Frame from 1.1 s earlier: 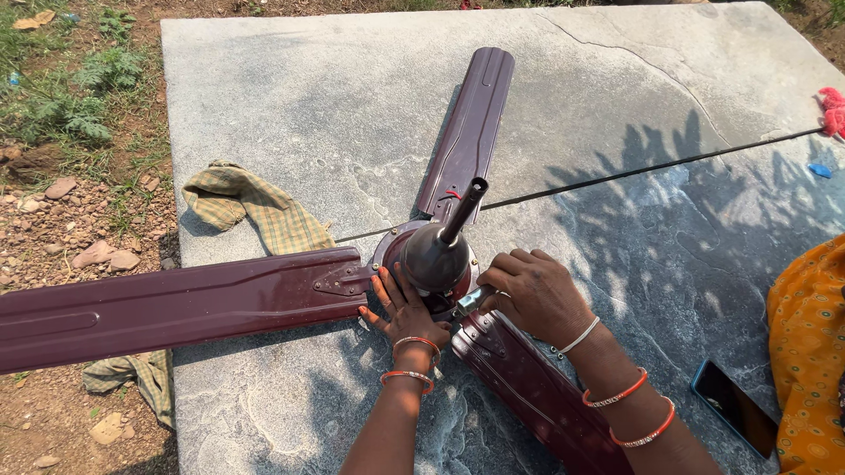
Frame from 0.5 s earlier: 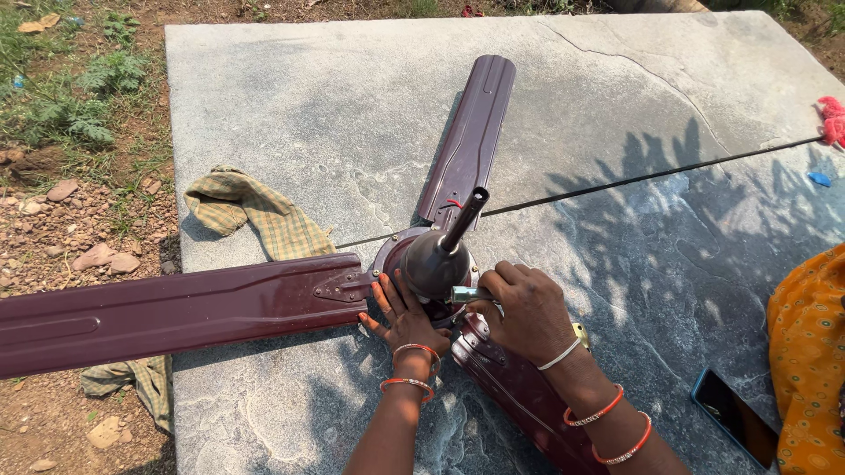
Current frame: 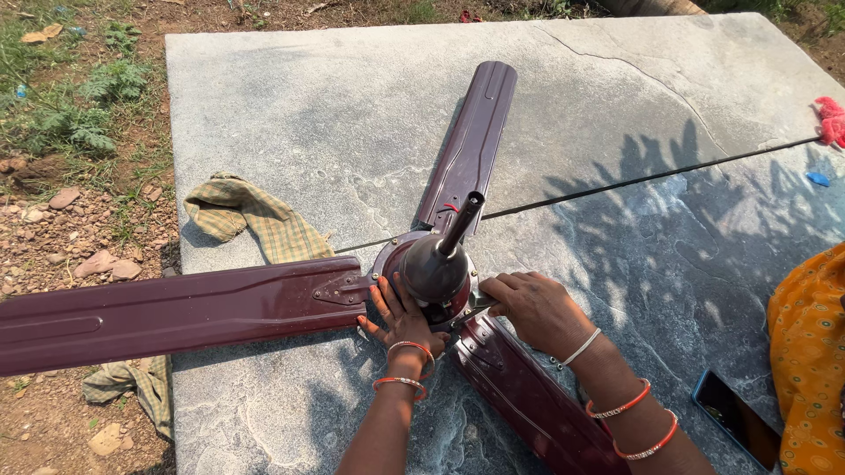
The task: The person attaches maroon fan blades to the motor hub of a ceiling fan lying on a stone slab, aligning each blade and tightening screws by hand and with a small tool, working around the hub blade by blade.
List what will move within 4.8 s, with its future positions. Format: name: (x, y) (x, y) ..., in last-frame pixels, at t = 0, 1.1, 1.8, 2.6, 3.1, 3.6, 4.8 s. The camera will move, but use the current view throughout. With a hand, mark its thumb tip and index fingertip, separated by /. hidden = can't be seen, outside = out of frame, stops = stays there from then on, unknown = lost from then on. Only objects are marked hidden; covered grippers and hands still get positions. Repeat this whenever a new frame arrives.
green-handled screwdriver: (479, 305) (462, 305) (463, 301) (464, 304) (468, 302) (466, 316) (531, 282)
left hand: (451, 343)/(391, 275) (462, 335)/(389, 278) (463, 333)/(388, 282) (464, 328)/(389, 280) (468, 336)/(389, 276) (469, 325)/(390, 280) (457, 329)/(380, 278)
right hand: (488, 311)/(486, 294) (464, 318)/(472, 298) (460, 312)/(476, 294) (462, 314)/(464, 292) (467, 313)/(468, 291) (473, 324)/(476, 301) (530, 294)/(542, 292)

